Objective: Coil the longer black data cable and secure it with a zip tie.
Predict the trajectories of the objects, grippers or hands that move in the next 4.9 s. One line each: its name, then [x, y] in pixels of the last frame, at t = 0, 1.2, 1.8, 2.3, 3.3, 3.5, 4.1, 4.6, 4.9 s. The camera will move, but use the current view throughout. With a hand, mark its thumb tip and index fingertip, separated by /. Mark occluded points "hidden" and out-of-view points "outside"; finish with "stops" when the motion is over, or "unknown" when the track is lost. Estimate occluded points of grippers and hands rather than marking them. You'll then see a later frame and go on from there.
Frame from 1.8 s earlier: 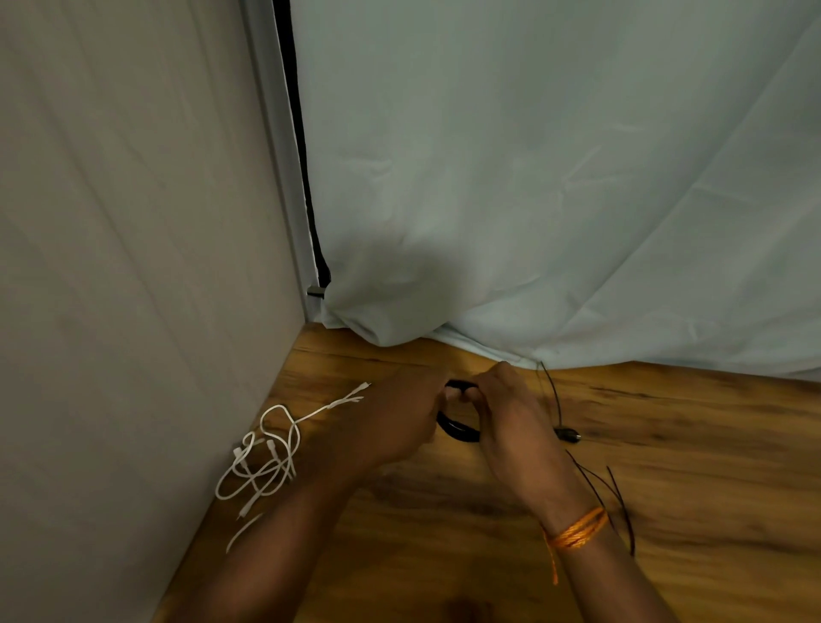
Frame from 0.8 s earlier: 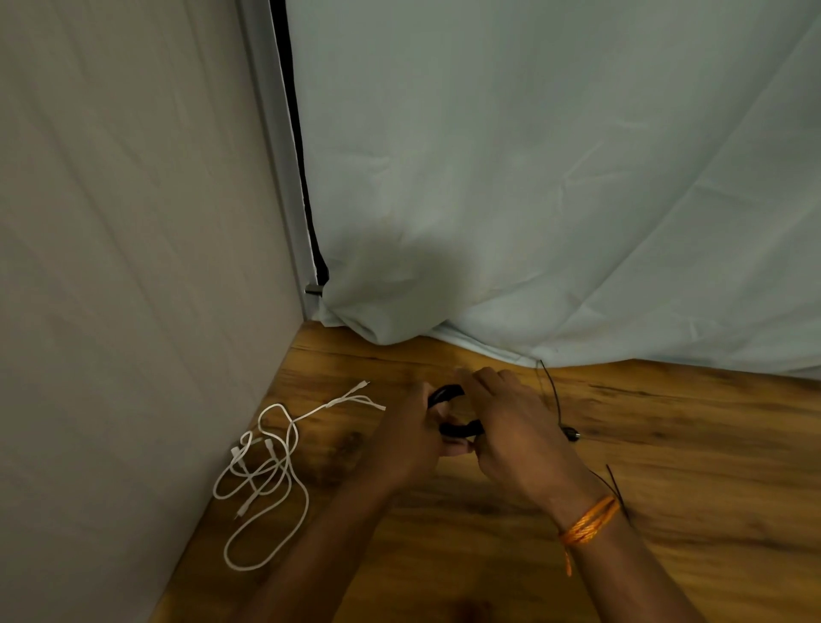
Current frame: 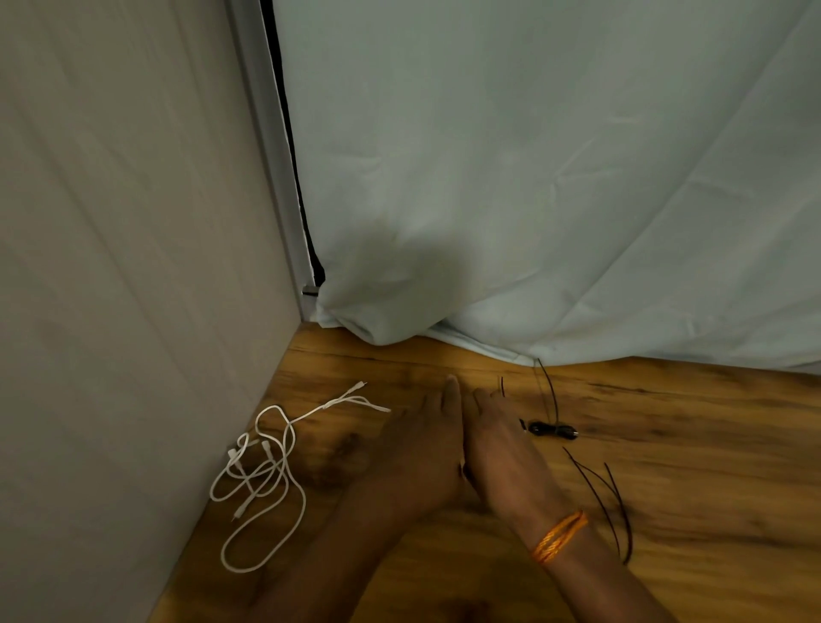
longer black data cable: hidden [470, 433] [478, 432] [483, 431] [489, 427] [497, 430] [502, 474] [508, 492] [507, 495]
left hand: [462, 450]/[451, 372] [452, 422]/[453, 401] [446, 411]/[446, 416] [492, 449]/[490, 399] [497, 429]/[496, 418] [493, 430]/[493, 422] [503, 471]/[501, 464] [509, 488]/[508, 481] [508, 493]/[506, 485]
right hand: [472, 467]/[452, 412] [470, 423]/[452, 409] [466, 437]/[456, 407] [491, 428]/[488, 412] [507, 427]/[499, 422] [521, 421]/[509, 420] [627, 512]/[626, 516] [618, 516]/[617, 508] [618, 510]/[622, 502]

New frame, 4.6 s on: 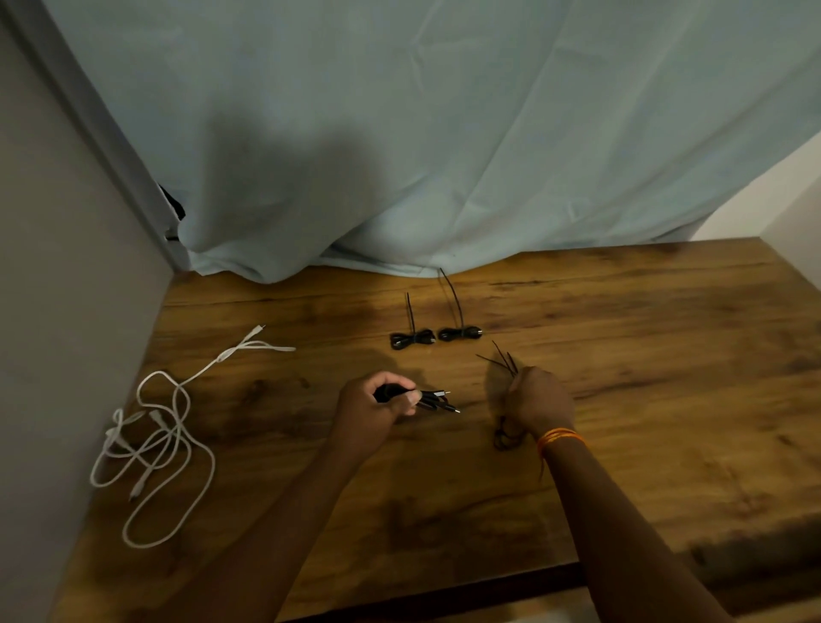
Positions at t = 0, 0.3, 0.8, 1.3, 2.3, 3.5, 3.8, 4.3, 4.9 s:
longer black data cable: [414, 398] [414, 402] [397, 386] [387, 346] [363, 342] [357, 336] [356, 336] [373, 358] [388, 384]
black zip tie: hidden [514, 368] [510, 322] [449, 357] [385, 312] [351, 390] [352, 393] [362, 380] [393, 318]
left hand: [415, 395]/[413, 389] [414, 399]/[412, 393] [397, 386]/[395, 377] [387, 346]/[384, 325] [354, 331]/[363, 324] [349, 324]/[357, 319] [346, 331]/[363, 325] [364, 343]/[374, 343] [386, 361]/[396, 360]
right hand: [518, 394]/[518, 388] [519, 389]/[522, 382] [475, 332]/[479, 322] [423, 364]/[425, 350] [374, 332]/[368, 349] [350, 343]/[334, 370] [348, 339]/[341, 370] [359, 315]/[354, 321] [407, 248]/[400, 252]

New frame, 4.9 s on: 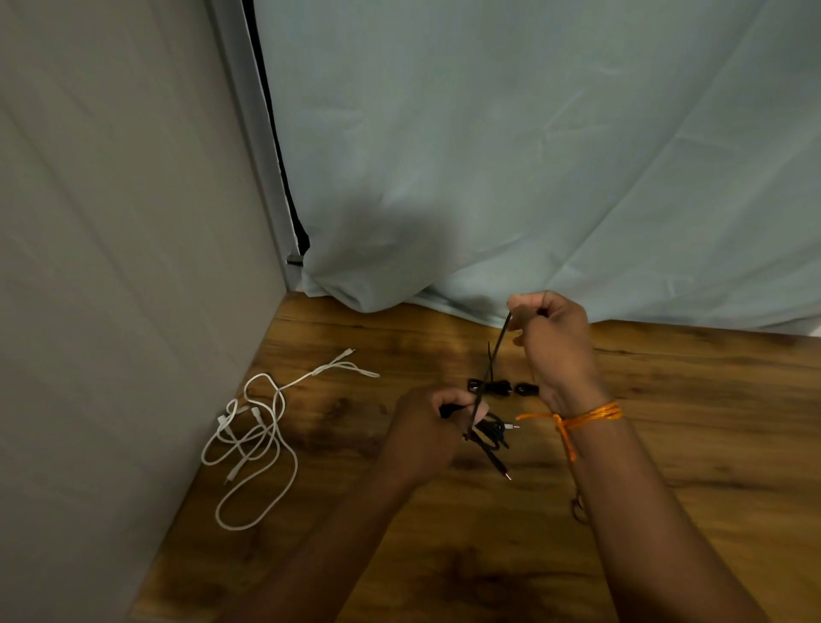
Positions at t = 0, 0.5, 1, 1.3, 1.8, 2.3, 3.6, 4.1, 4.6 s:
longer black data cable: [481, 425] [486, 418] [470, 383] [468, 378] [469, 360] [476, 360] [455, 381] [449, 373] [446, 381]
black zip tie: [493, 364] [499, 348] [464, 340] [466, 322] [486, 272] [489, 270] [458, 340] [474, 315] [466, 332]
left hand: [481, 403]/[492, 404] [485, 378]/[497, 401] [462, 349]/[472, 371] [462, 346]/[468, 368] [473, 337]/[480, 349] [477, 348]/[477, 350] [452, 367]/[456, 366] [434, 356]/[449, 361] [466, 391]/[457, 367]
right hand: [513, 302]/[507, 305] [522, 293]/[515, 298] [489, 303]/[478, 330] [470, 342]/[458, 352] [470, 322]/[463, 324] [480, 303]/[471, 313] [455, 353]/[451, 355] [457, 344]/[453, 352] [456, 352]/[450, 362]

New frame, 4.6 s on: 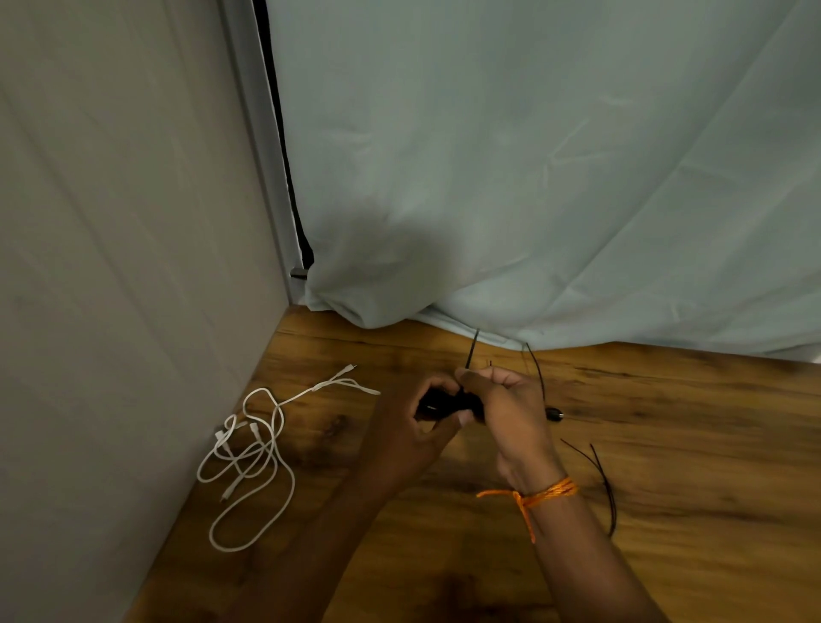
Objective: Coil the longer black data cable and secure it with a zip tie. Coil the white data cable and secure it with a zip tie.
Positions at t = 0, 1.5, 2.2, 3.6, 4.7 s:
longer black data cable: [449, 405] [463, 379] [441, 391] [455, 409] [455, 409]
black zip tie: [471, 355] [472, 340] [440, 365] [448, 364] [448, 364]
white data cable: [278, 455] [278, 455] [278, 455] [288, 409] [402, 419]
left hand: [469, 415]/[460, 391] [463, 402]/[464, 385] [415, 414]/[415, 391] [332, 398]/[325, 392] [396, 346]/[409, 357]
right hand: [459, 374]/[454, 384] [463, 368]/[460, 372] [451, 415]/[449, 402] [423, 464]/[414, 452] [482, 388]/[466, 394]

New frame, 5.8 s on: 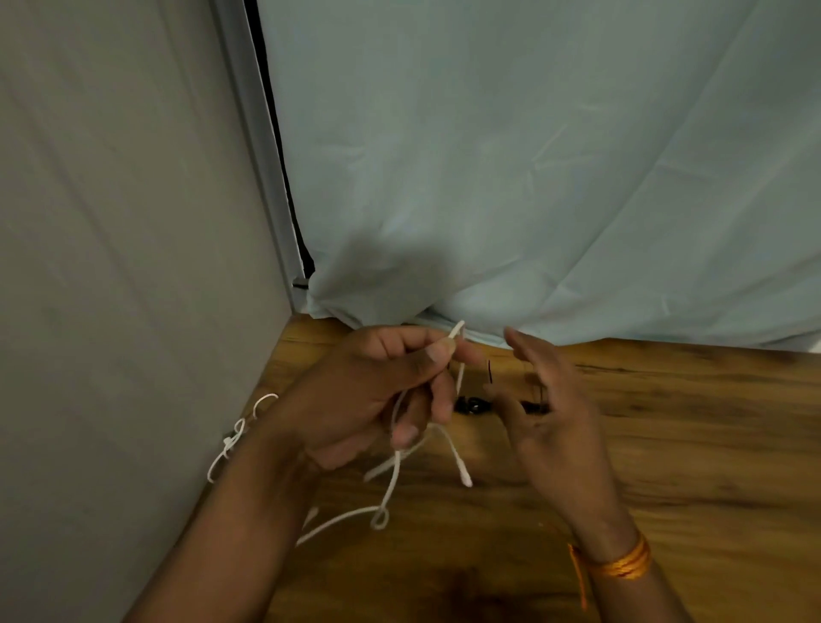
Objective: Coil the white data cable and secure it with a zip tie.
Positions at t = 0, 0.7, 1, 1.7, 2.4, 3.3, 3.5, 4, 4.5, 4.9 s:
white data cable: [403, 443] [478, 422] [471, 407] [429, 462] [408, 430] [457, 354] [457, 405] [431, 398] [411, 393] [455, 339]
left hand: [447, 349]/[477, 364] [451, 336]/[468, 371] [449, 337]/[470, 367] [460, 354]/[463, 378] [446, 318]/[464, 332] [436, 324]/[450, 370] [436, 327]/[459, 373] [436, 302]/[461, 329] [431, 305]/[445, 330] [445, 342]/[456, 393]
right hand: [488, 388]/[504, 332] [470, 366]/[460, 332] [509, 344]/[496, 370] [482, 352]/[467, 323] [458, 370]/[438, 382] [446, 351]/[450, 357] [462, 324]/[463, 331] [442, 373]/[426, 397] [419, 396]/[415, 412] [462, 333]/[463, 344]

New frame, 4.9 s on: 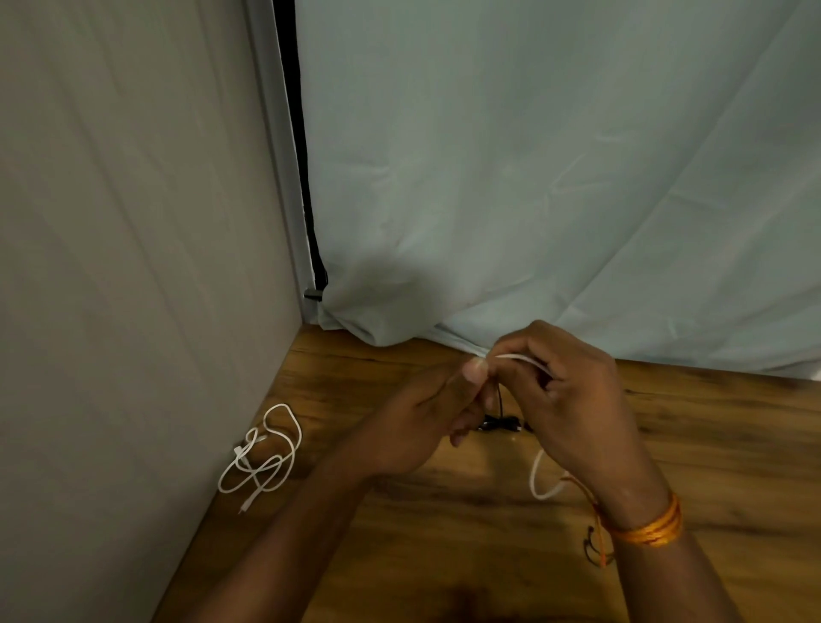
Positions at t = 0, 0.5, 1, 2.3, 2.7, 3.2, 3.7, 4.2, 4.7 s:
white data cable: [498, 358] [444, 328] [440, 341] [433, 311] [396, 313] [421, 350] [497, 384] [440, 359] [433, 357]
left hand: [476, 360]/[487, 410] [424, 283]/[456, 330] [462, 335]/[453, 362] [399, 259]/[432, 294] [377, 238]/[403, 272] [428, 306]/[428, 340] [489, 390]/[493, 438] [405, 321]/[434, 366] [397, 330]/[425, 366]
right hand: [491, 351]/[492, 362] [463, 376]/[443, 401] [445, 423]/[443, 442] [460, 449]/[421, 427] [437, 506]/[421, 520] [497, 462]/[482, 480] [543, 338]/[533, 345] [468, 390]/[448, 381] [452, 349]/[427, 366]

